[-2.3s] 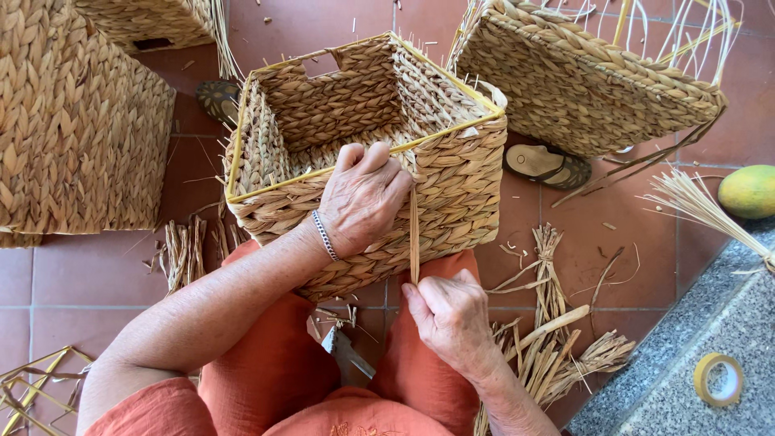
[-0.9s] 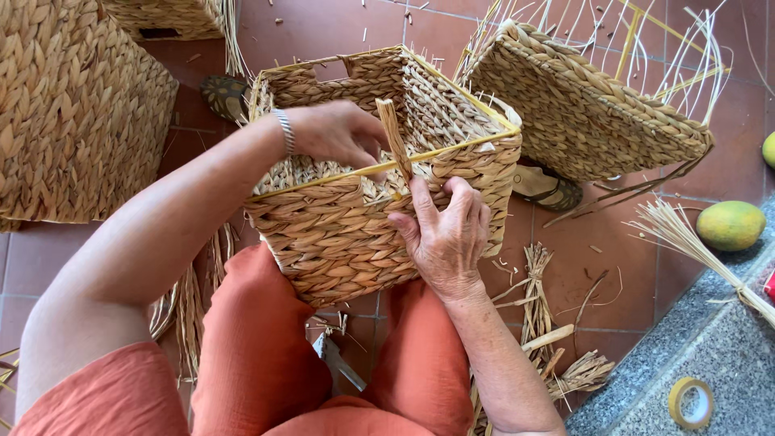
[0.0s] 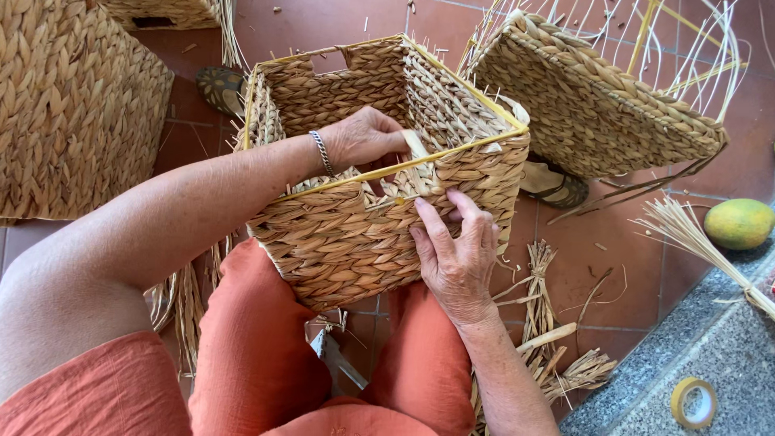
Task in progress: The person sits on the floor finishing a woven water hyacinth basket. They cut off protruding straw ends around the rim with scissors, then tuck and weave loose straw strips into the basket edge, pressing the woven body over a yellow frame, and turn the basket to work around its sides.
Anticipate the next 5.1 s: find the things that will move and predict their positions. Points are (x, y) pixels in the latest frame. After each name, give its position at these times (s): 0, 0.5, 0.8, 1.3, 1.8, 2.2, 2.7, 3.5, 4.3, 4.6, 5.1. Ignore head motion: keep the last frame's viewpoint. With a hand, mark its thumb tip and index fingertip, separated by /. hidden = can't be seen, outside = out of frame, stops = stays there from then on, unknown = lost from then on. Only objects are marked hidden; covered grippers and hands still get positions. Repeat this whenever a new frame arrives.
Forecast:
flat tan straw strip: (417, 150) (404, 146) (406, 151) (407, 168) (409, 169) (407, 173) (405, 175) (401, 230) (389, 240) (361, 184) (398, 245)
left hand: (407, 146)/(403, 163) (395, 141)/(401, 133) (398, 141)/(392, 144) (408, 184)/(414, 174) (408, 197)/(412, 185) (410, 194)/(415, 189) (409, 192)/(414, 182) (376, 282)/(403, 250) (363, 274)/(374, 253) (339, 187)/(331, 186) (368, 315)/(367, 299)
right hand: (411, 227)/(419, 200) (414, 229)/(410, 203) (415, 230)/(409, 203) (420, 233)/(410, 203) (424, 235)/(410, 205) (425, 237)/(411, 209) (410, 215)/(417, 206) (395, 302)/(400, 291) (417, 198)/(417, 190) (427, 212)/(414, 199) (417, 197)/(418, 190)

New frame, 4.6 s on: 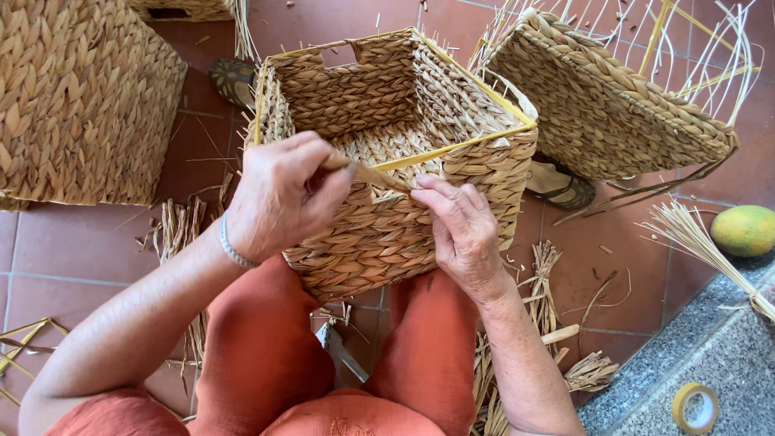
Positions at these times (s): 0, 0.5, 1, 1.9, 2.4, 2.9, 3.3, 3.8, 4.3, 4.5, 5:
flat tan straw strip: (369, 174) (404, 238) (379, 153) (408, 173) (402, 169) (404, 162) (403, 168) (405, 173) (405, 178) (393, 212) (394, 231)
left hand: (348, 176)/(341, 175) (372, 306)/(372, 290) (359, 132)/(346, 136) (402, 164)/(417, 155) (372, 175)/(389, 166) (390, 161)/(398, 159) (399, 185)/(408, 178) (402, 195)/(409, 186) (401, 190)/(408, 187) (396, 189)/(409, 190) (377, 184)/(398, 190)
right hand: (434, 205)/(421, 191) (424, 191)/(425, 183) (433, 195)/(426, 173) (389, 202)/(408, 176) (416, 223)/(403, 201) (417, 224)/(403, 197) (417, 229)/(401, 200) (418, 235)/(399, 204) (404, 209)/(404, 202) (398, 234)/(402, 229) (392, 271)/(398, 263)

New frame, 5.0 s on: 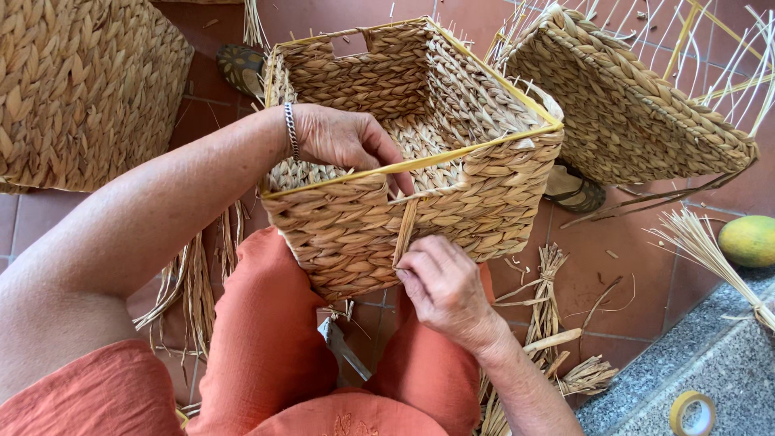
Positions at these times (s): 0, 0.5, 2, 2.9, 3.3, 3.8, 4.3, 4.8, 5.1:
flat tan straw strip: (406, 233) (403, 235) (414, 170) (404, 175) (409, 175) (415, 176) (414, 177) (415, 183) (413, 183)
left hand: (390, 183)/(410, 190) (392, 210)/(399, 196) (400, 174)/(424, 163) (386, 165)/(408, 153) (379, 185)/(400, 179) (406, 167)/(423, 166) (407, 175)/(417, 168) (405, 193)/(411, 185) (402, 189)/(416, 187)
right hand: (402, 274)/(409, 266) (395, 243)/(401, 248) (414, 206)/(407, 176) (428, 242)/(420, 215) (425, 241)/(407, 205) (426, 238)/(415, 199) stops

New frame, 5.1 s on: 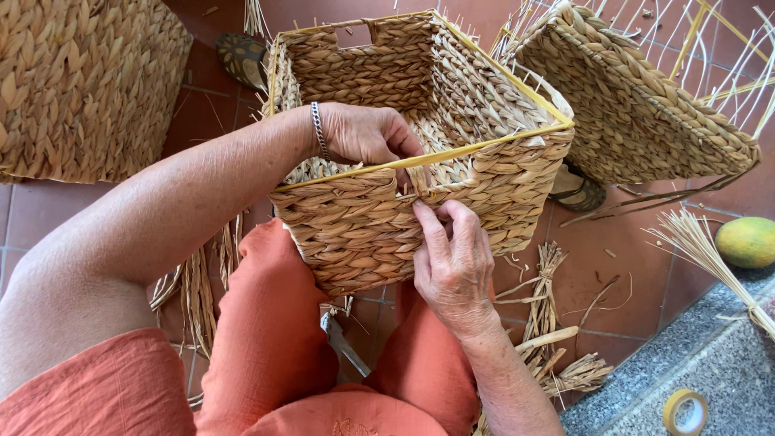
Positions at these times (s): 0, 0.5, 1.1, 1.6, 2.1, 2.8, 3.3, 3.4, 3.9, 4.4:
flat tan straw strip: (418, 180) (421, 187) (407, 218) (402, 227) (405, 219) (397, 190) (402, 172) (404, 172) (408, 167) (411, 184)
left hand: (406, 186)/(420, 184) (410, 190)/(421, 191) (405, 168)/(427, 174) (392, 205)/(397, 193) (392, 202)/(403, 189) (385, 197)/(408, 179) (385, 173)/(420, 150) (383, 153)/(419, 141) (388, 156)/(416, 153) (399, 177)/(417, 169)
right hand: (430, 239)/(421, 202) (419, 211)/(432, 201) (416, 241)/(416, 241) (412, 232)/(411, 243) (390, 236)/(403, 240) (416, 197)/(414, 182) (418, 193)/(415, 172) (415, 193)/(416, 169) (407, 189)/(414, 179) (402, 208)/(420, 181)

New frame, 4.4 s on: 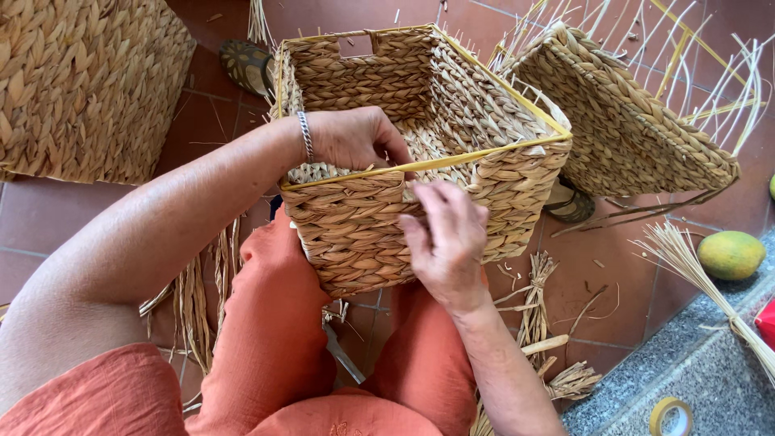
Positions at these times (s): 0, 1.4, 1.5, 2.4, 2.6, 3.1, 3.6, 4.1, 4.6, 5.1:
flat tan straw strip: (409, 190) (412, 196) (411, 196) hidden hidden (391, 224) (391, 218) (387, 207) hidden hidden
left hand: (398, 183)/(415, 177) (399, 193)/(408, 186) (397, 196)/(406, 188) (386, 198)/(403, 192) (389, 190)/(408, 188) (399, 206)/(420, 183) (368, 221)/(390, 182) (369, 208)/(372, 188) (371, 209)/(381, 196) (364, 164)/(383, 179)
right hand: (401, 213)/(419, 188) (415, 237)/(397, 206) (415, 237)/(397, 206) (400, 219)/(405, 210) (397, 216)/(400, 210) (397, 242)/(394, 234) (399, 228)/(394, 220) (399, 211)/(399, 207) (400, 223)/(387, 205) (387, 204)/(390, 194)

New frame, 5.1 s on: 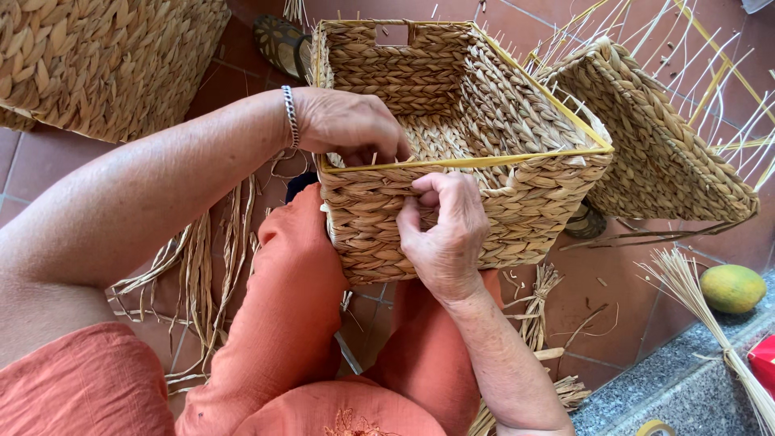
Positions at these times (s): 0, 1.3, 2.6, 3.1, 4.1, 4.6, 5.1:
woven water hyacinth basket with yellow rim: (455, 151) (449, 151) (363, 135) (359, 121) (427, 158) stops
long narrow tan straw strip: hidden hidden (507, 213) (481, 204) (420, 211) (420, 306) (405, 184)
left hand: (393, 153)/(409, 171) (393, 184)/(400, 190) (276, 100)/(265, 108) (273, 62)/(266, 68) (434, 204)/(442, 199) (428, 183)/(439, 199) (390, 123)/(404, 146)
right hand: (413, 196)/(420, 186) (447, 214)/(469, 203) (489, 241)/(509, 220) (487, 230)/(487, 226) (443, 276)/(438, 263) (412, 239)/(405, 246) (408, 167)/(404, 185)

